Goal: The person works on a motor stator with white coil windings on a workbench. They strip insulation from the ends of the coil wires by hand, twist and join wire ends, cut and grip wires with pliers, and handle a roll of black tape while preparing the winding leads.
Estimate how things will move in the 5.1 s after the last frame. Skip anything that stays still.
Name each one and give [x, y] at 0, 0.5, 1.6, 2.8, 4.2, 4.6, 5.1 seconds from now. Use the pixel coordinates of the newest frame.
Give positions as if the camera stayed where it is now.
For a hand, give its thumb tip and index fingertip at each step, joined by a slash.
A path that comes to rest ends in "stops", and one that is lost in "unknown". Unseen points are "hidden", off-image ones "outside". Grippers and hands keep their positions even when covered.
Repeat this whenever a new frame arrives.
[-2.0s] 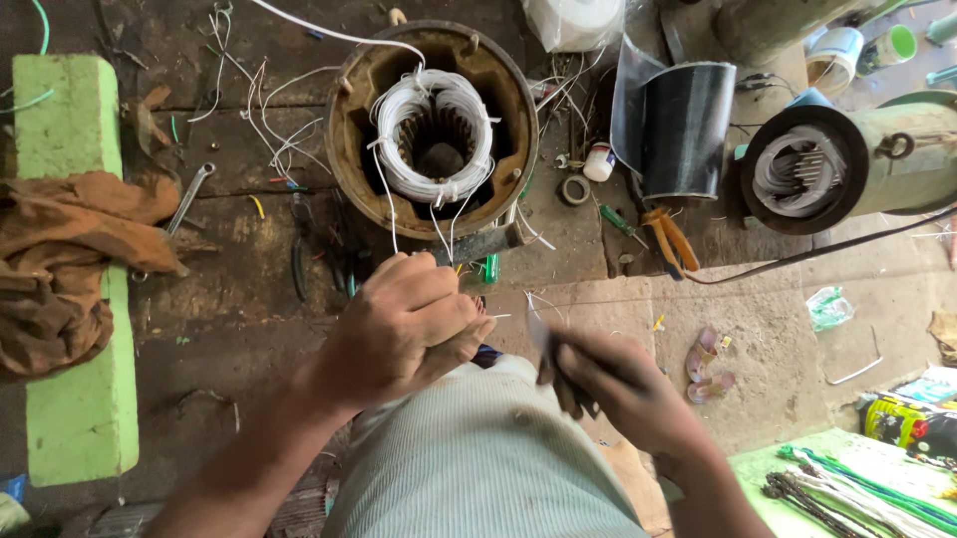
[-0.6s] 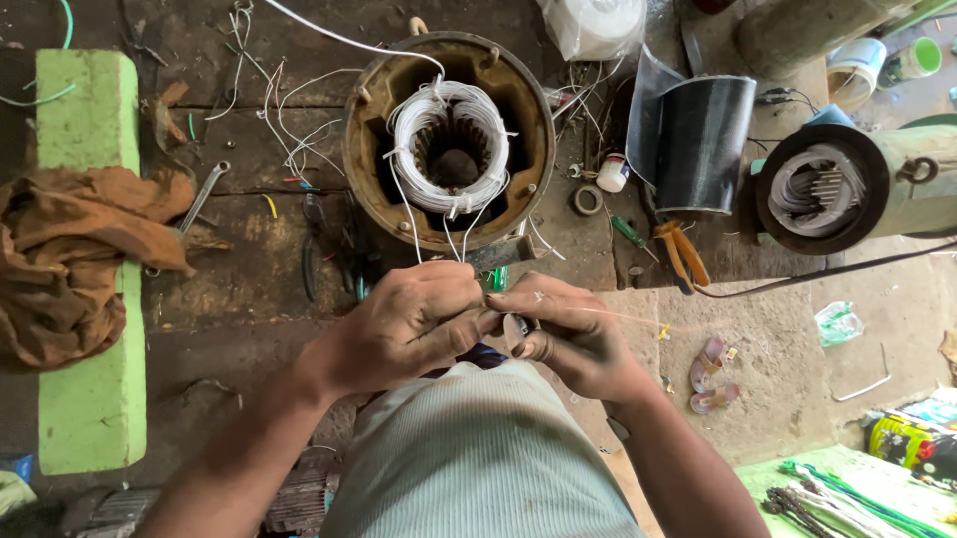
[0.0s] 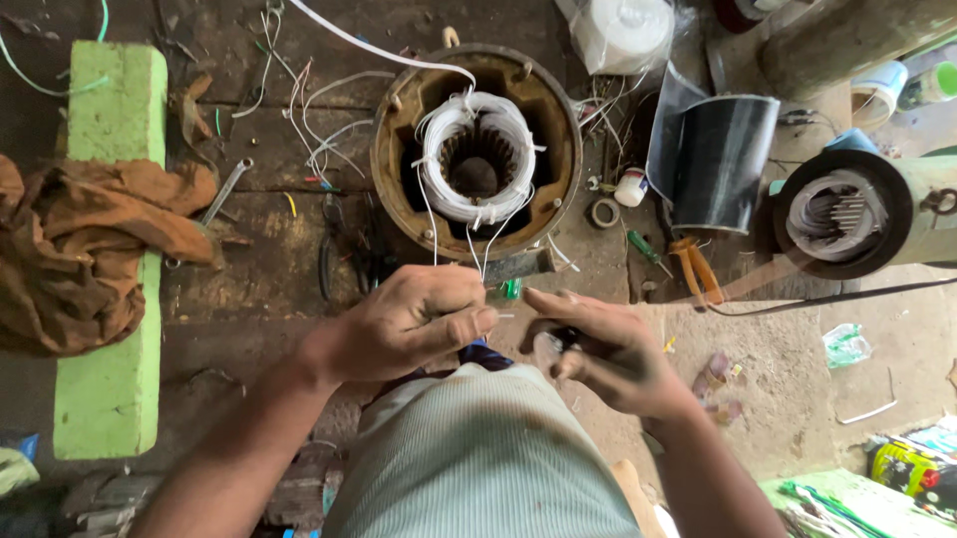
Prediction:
flat steel knife blade: [547, 350] hidden [560, 279] [663, 190] [645, 211] stops
white coil lead wire: [434, 236] [432, 237] [446, 241] [364, 220] [308, 314] stops
black cable with colored cores: hidden hidden hidden hidden [470, 303] [458, 332] [457, 333]
left hand: [485, 320]/[449, 328] [475, 332]/[430, 339] [547, 321]/[528, 315] [280, 260]/[290, 275] [482, 323]/[474, 282] [446, 392]/[447, 381] [433, 402]/[425, 364]
right hand: [560, 376]/[542, 301] [601, 356]/[582, 323] [558, 311]/[531, 265] [657, 231]/[645, 188] [493, 365]/[499, 362] [482, 387]/[482, 369] [484, 400]/[454, 381]

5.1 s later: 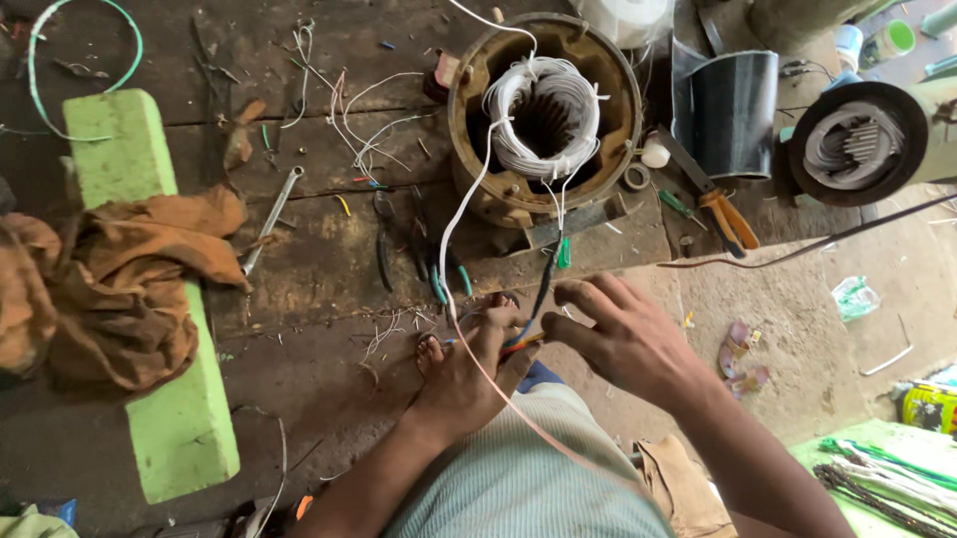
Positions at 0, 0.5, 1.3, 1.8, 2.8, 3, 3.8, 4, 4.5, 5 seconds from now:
white coil lead wire: [444, 247] [413, 265] [470, 258] [503, 247] [517, 249] [517, 249] [538, 242] [545, 238] [537, 244] [529, 237]
black cable with colored cores: [544, 284] [545, 283] [552, 301] [553, 293] [553, 295] [553, 295] [566, 291] [572, 292] [565, 292] [564, 295]
left hand: [531, 354]/[517, 319] [523, 340]/[520, 321] [562, 349]/[562, 345] [557, 338]/[556, 333] [557, 341]/[556, 336] [556, 340]/[553, 333] [578, 346]/[572, 339] [584, 343]/[575, 333] [573, 338]/[563, 330] [573, 341]/[562, 338]
right hand: [580, 344]/[552, 326] [504, 468]/[473, 448] [585, 368]/[575, 359] [585, 392]/[571, 366] [586, 398]/[576, 370] [583, 394]/[574, 366] [597, 341]/[593, 326] [601, 325]/[604, 325] [605, 371]/[601, 367] [612, 334]/[611, 329]

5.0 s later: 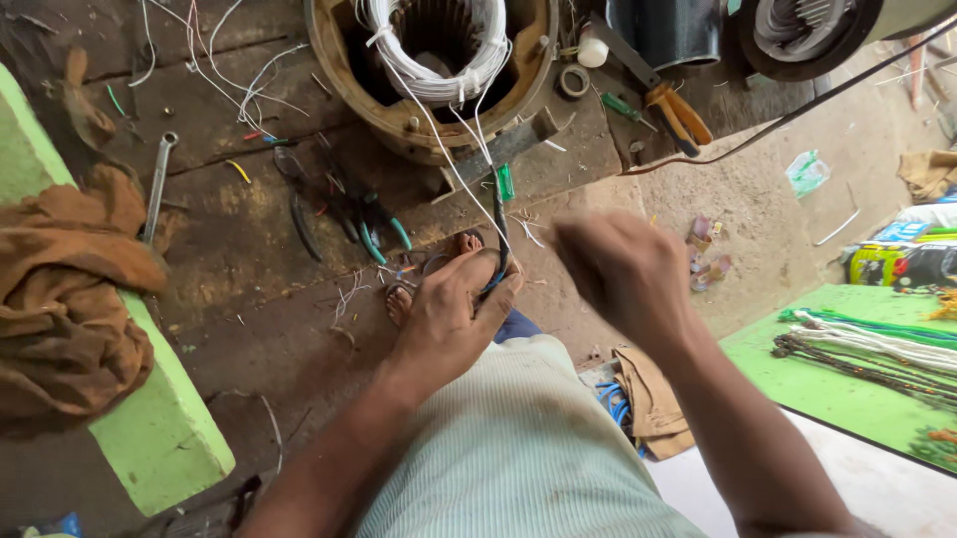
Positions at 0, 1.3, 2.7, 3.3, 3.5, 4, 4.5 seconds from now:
white coil lead wire: [456, 169] [477, 150] [472, 138] [475, 139] [470, 131] [473, 137] [462, 141]
black cable with colored cores: [501, 232] [510, 195] [517, 192] [515, 191] [512, 184] [517, 184] [504, 180]
left hand: [518, 282]/[507, 279] [552, 244]/[534, 238] [556, 241]/[533, 237] [554, 241]/[546, 234] [548, 242]/[539, 233] [558, 233]/[536, 215] [540, 236]/[523, 223]
right hand: [561, 264]/[560, 258] [574, 280]/[576, 284] [593, 250]/[599, 257] [583, 266]/[572, 266] [572, 241]/[558, 241] [586, 218]/[582, 225] [554, 241]/[549, 222]

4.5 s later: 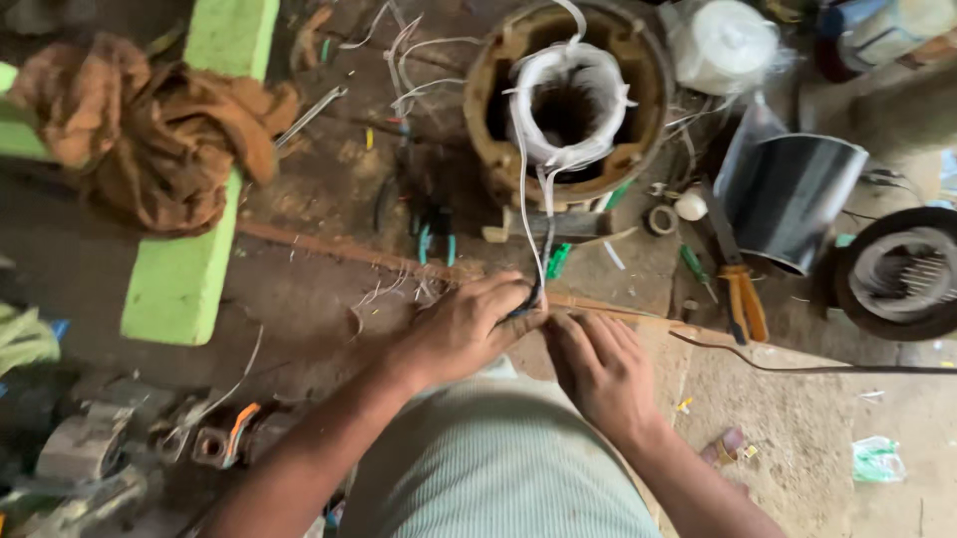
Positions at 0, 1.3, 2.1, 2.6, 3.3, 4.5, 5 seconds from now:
orange-handled combination pliers: [739, 290] [745, 279] [609, 354] [578, 331] [601, 335] [614, 362] [619, 379]
teal-handled long-nose pliers: [435, 221] [378, 281] [464, 327] [473, 336] [484, 349] [489, 354] [489, 358]
white coil lead wire: [523, 209] [480, 209] [480, 209] [489, 211] [497, 211] [507, 215] [517, 220]
black cable with colored cores: [543, 262] [499, 259] stops
left hand: [542, 320]/[537, 303] [392, 280]/[402, 296] [470, 341]/[462, 332] [474, 349]/[462, 354] [486, 362]/[462, 365] [491, 369]/[462, 379] [493, 370]/[467, 374]
right hand: [557, 337]/[561, 318] [726, 279]/[756, 277] [618, 393]/[624, 377] [591, 362]/[592, 349] [616, 368]/[626, 322] [630, 399]/[612, 357] [623, 397]/[600, 384]

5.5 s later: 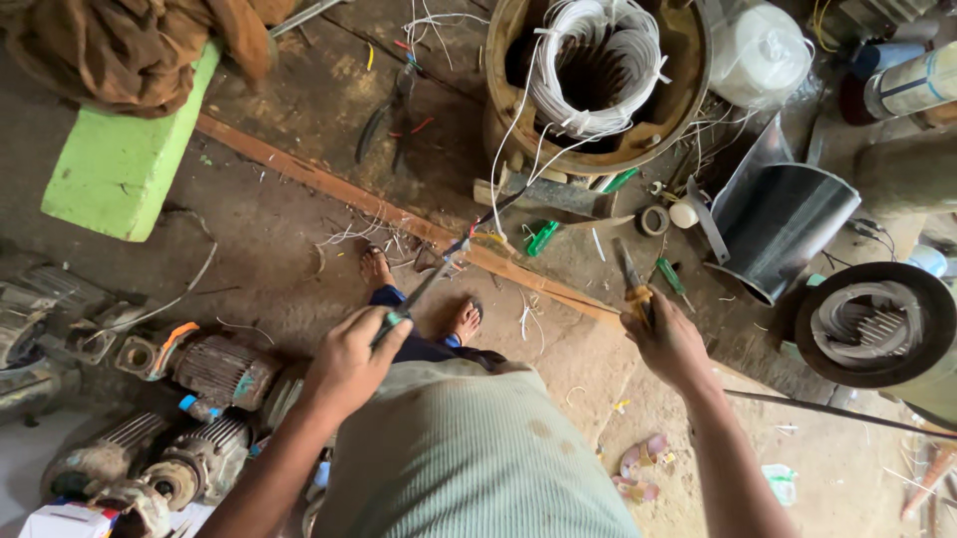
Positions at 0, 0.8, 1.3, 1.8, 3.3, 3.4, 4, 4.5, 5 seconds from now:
orange-handled combination pliers: [639, 296] [589, 338] [493, 311] [475, 291] [658, 282] [659, 285] [690, 298] stops
teal-handled long-nose pliers: [404, 308] [396, 113] stops
white coil lead wire: [495, 161] [472, 170] [492, 172] [486, 179] [476, 162] [471, 168] [503, 168] [569, 189] [632, 192]
black cable with colored cores: [489, 217] [489, 217] [489, 217] [489, 217] [501, 218] [491, 226] [479, 204] [496, 163] [454, 147]
left hand: [412, 316]/[396, 311] [511, 270]/[515, 259] [422, 287]/[422, 285] [406, 280]/[413, 269] [497, 264]/[492, 250] [474, 274]/[470, 264] [487, 261]/[481, 235] [503, 234]/[486, 235] [481, 236]/[459, 206]
right hand: [620, 316]/[637, 292] [583, 381]/[569, 350] [501, 355]/[492, 314] [481, 335]/[466, 295] [643, 298]/[673, 266] [644, 296]/[676, 261] [563, 165]/[516, 119] [590, 212]/[584, 155] [654, 198]/[659, 159]

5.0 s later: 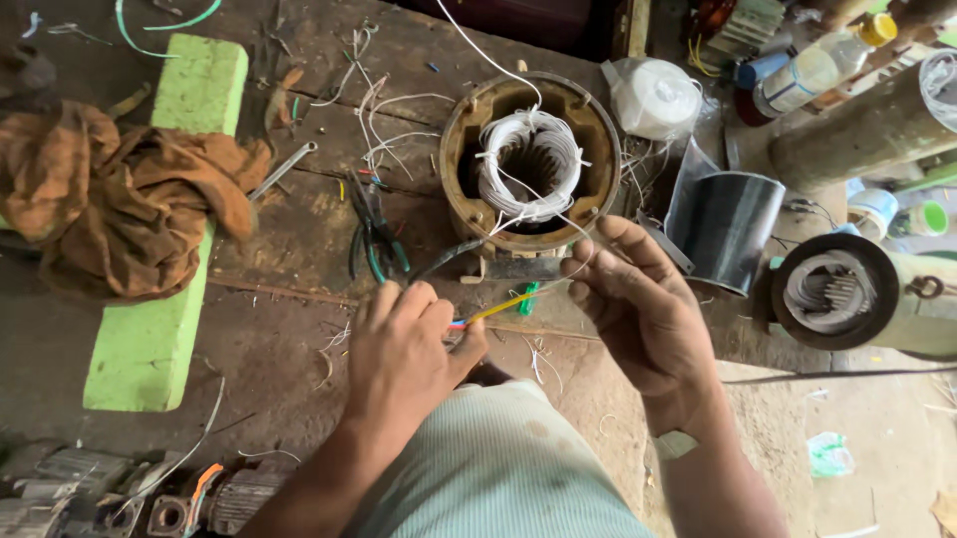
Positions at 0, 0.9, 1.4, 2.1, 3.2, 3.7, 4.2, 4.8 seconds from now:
roll of black tape: [619, 252] [620, 253] [576, 327] [546, 315] [513, 275] [536, 314] [501, 277] [499, 278]
white coil lead wire: [589, 250] [569, 263] [570, 253] [567, 249] [553, 244] [550, 240] [541, 249] [542, 253]
black cable with colored cores: [438, 262] [470, 299] [475, 309] [461, 300] [455, 282] [450, 274] stops
left hand: [478, 321]/[452, 302] [531, 363]/[522, 352] [540, 362]/[532, 353] [529, 348]/[519, 315] [519, 330]/[508, 329] [507, 319]/[495, 316] [502, 315]/[486, 316] [504, 308]/[487, 313]
right hand: [606, 259]/[600, 228] [624, 265]/[624, 247] [604, 347]/[594, 349] [566, 340]/[566, 337] [579, 313]/[561, 273] [571, 310]/[584, 302] [532, 300]/[542, 300] [524, 307]/[539, 292]

